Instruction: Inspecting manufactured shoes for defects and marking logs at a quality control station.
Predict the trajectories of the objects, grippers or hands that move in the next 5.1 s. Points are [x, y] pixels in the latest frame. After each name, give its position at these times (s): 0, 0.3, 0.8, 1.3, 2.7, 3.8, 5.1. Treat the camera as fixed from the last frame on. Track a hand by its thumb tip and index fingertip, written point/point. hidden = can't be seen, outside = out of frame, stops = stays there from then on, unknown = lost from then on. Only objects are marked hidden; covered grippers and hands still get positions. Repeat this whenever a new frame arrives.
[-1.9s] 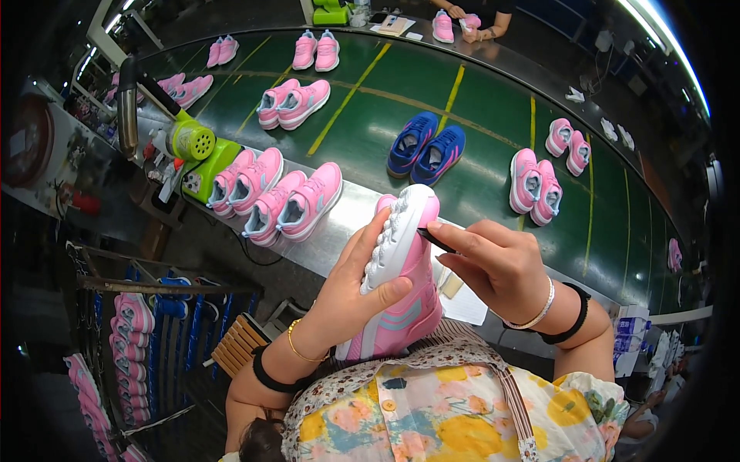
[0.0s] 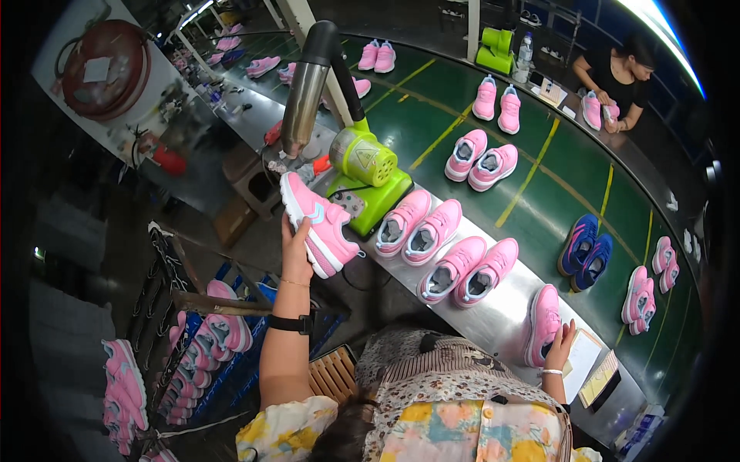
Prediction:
pink sneaker: [318, 223] [319, 207] [423, 275] [521, 286] [470, 295] [522, 297] [513, 276]
pink sneaker: [542, 323] [542, 323] [525, 316] [483, 288] [483, 288] [563, 288] [600, 278]
left hand: [310, 220]/[297, 206] [308, 204]/[299, 193] [403, 267]/[430, 270] [508, 274]/[527, 284] [448, 293]/[479, 282] [508, 283]/[531, 281] [506, 299]/[508, 277]
right hand: [561, 329]/[572, 319] [560, 340]/[572, 333] [525, 338]/[536, 325] [579, 333]/[591, 319] [571, 339]/[577, 324] [591, 287]/[565, 284] [618, 301]/[606, 286]

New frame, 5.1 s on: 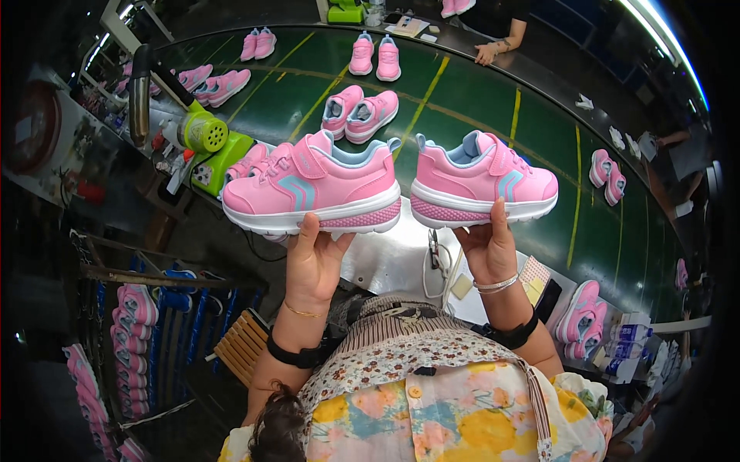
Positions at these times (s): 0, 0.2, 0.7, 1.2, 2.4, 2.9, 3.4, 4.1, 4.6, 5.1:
pink sneaker: [314, 189] [315, 187] [319, 188] [316, 190] [294, 190] [338, 203] [325, 210] [348, 208] [333, 200] [410, 222]
pink sneaker: [482, 184] [482, 183] [481, 183] [481, 186] [472, 186] [433, 191] [452, 196] [422, 196] [394, 182] [442, 174]
left hand: [303, 214]/[319, 195] [304, 214]/[321, 192] [312, 213]/[322, 191] [307, 215]/[321, 194] [300, 221]/[303, 195] [283, 216]/[339, 193] [288, 214]/[343, 202] [295, 212]/[350, 195] [284, 204]/[339, 183] [309, 197]/[341, 187]
right hand: [502, 198]/[484, 187] [501, 200]/[482, 187] [502, 200]/[480, 187] [498, 203]/[480, 187] [467, 207]/[468, 190] [479, 196]/[420, 191] [458, 197]/[414, 203] [439, 197]/[409, 199] [390, 278]/[376, 236] [506, 208]/[452, 183]

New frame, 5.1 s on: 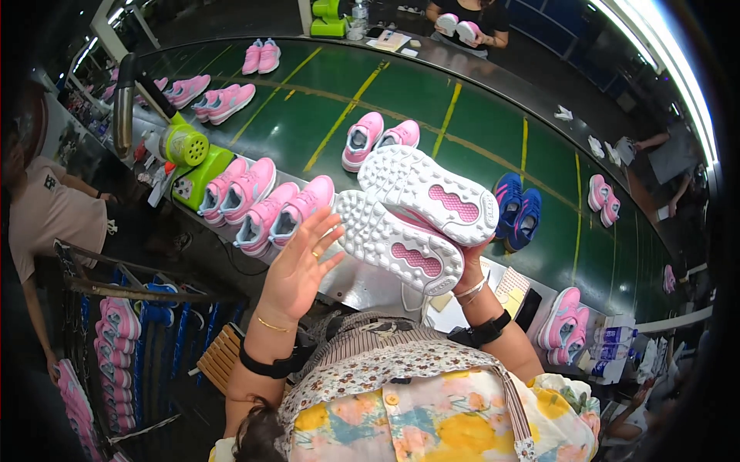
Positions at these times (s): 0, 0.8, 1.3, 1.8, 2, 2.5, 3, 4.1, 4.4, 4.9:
pink sneaker: [397, 243] [409, 257] [574, 218] [588, 209] stops
pink sneaker: [430, 194] [444, 216] [590, 226] [602, 235] stops
pair of blue sneakers: [517, 211] [517, 211] [517, 211] [532, 210] [500, 209] [375, 274] [366, 277] [362, 267] [366, 272] [366, 260]
left hand: [298, 226]/[330, 212] [362, 234]/[353, 215] [354, 241]/[355, 239] [355, 253]/[355, 250] [338, 254]/[340, 250] [357, 264]/[357, 242] [346, 259]/[349, 246] [344, 258]/[346, 246] [389, 262]/[387, 242] [379, 244]/[382, 237]
right hand: [497, 233]/[442, 206] [515, 253]/[470, 224] [592, 237]/[598, 225] [508, 241]/[517, 230] [487, 224]/[497, 221] [378, 308]/[390, 282] [375, 315]/[385, 289] [371, 310]/[380, 288] stops

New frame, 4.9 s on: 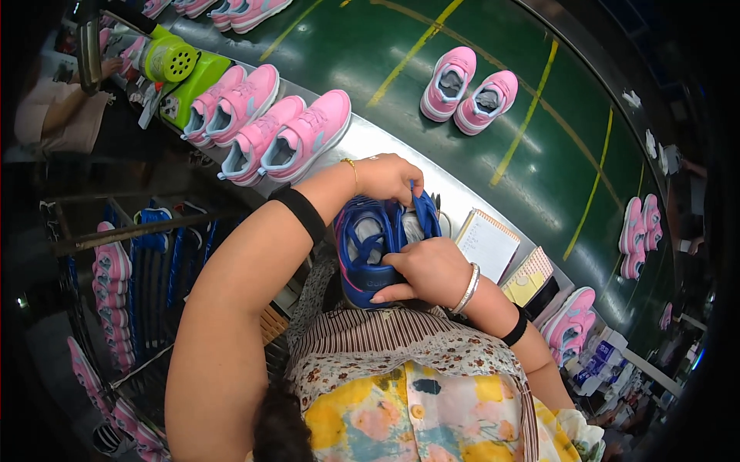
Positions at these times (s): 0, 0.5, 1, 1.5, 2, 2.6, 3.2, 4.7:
pair of blue sneakers: [388, 244] [386, 243] [382, 187] [379, 180] [370, 177] [364, 174] [362, 168] [231, 286]
yellow sticker sheet: [527, 276] [527, 276] [527, 276] [521, 274] [510, 271] [505, 268] [496, 218] [496, 218]
left hand: [407, 206]/[413, 196] [409, 198]/[413, 193] [331, 172]/[333, 165] [339, 214]/[328, 186] [329, 212]/[318, 184] [325, 209]/[312, 183] [333, 207]/[322, 178] [212, 307]/[234, 252]
right hand: [379, 303]/[399, 270] [384, 298]/[396, 262] [377, 269]/[378, 236] [505, 261]/[508, 257] [525, 260]/[527, 259] [522, 256]/[522, 255] [415, 189]/[415, 193] [325, 178]/[314, 163]

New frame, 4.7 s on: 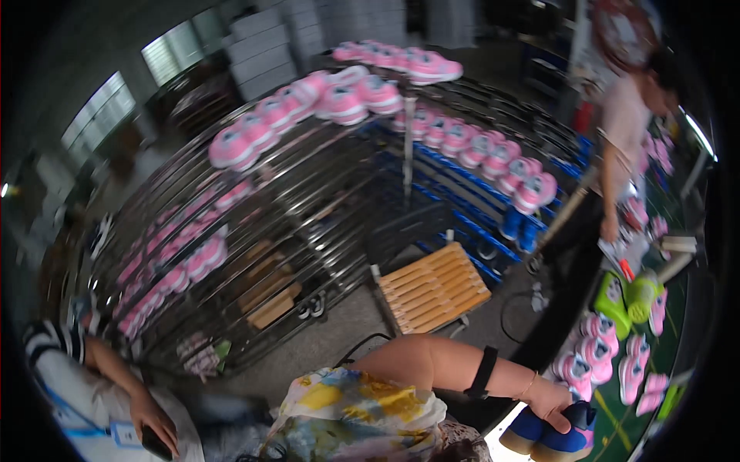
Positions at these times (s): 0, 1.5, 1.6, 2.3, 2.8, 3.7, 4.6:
pink sneaker: outside outside outside outside [556, 447] stops
left hand: [559, 438]/[557, 426] [362, 143]/[373, 124] [373, 142]/[384, 123] [557, 364]/[572, 364] [522, 444]/[545, 442] [548, 441]/[552, 441] [547, 448]/[549, 443]
right hand: [525, 430]/[536, 421] [484, 440]/[494, 434] [489, 450]/[501, 446] outside [493, 451]/[504, 450] outside outside

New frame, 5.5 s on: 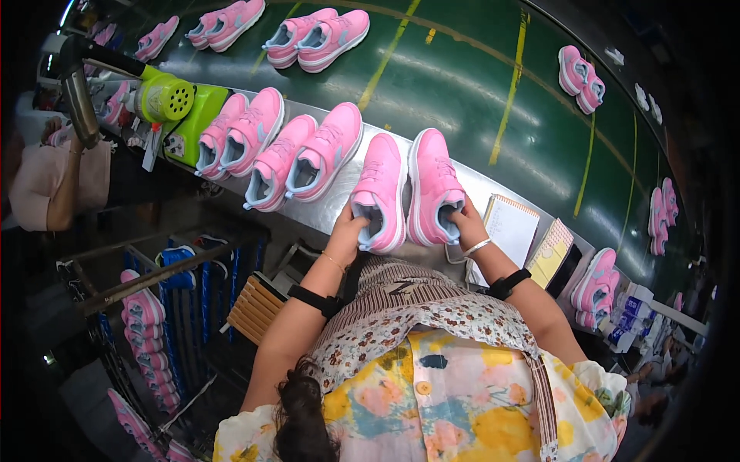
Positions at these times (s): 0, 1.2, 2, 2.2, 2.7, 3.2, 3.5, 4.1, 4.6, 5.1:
pink sneaker: [378, 193] [368, 184] [371, 204] [370, 208] [365, 227] [367, 214] [359, 218] [391, 320] [328, 237] [309, 237]
pink sneaker: [436, 188] [458, 173] [461, 178] [458, 184] [454, 201] [448, 185] [420, 194] [417, 203] [413, 217] [416, 202]
left hand: [372, 220]/[365, 196] [343, 208]/[367, 189] [319, 202]/[384, 177] [319, 209]/[385, 185] [315, 223]/[380, 198] [317, 217]/[360, 185] [335, 215]/[364, 186] [387, 265]/[389, 221] [303, 232]/[355, 196] [272, 219]/[361, 187]
right hand: [446, 215]/[448, 188] [470, 211]/[453, 191] [494, 191]/[433, 181] [491, 193]/[431, 185] [487, 209]/[429, 199] [484, 190]/[441, 185] [441, 200]/[435, 198] [359, 231]/[401, 202] [416, 161]/[412, 133] [437, 215]/[426, 193]

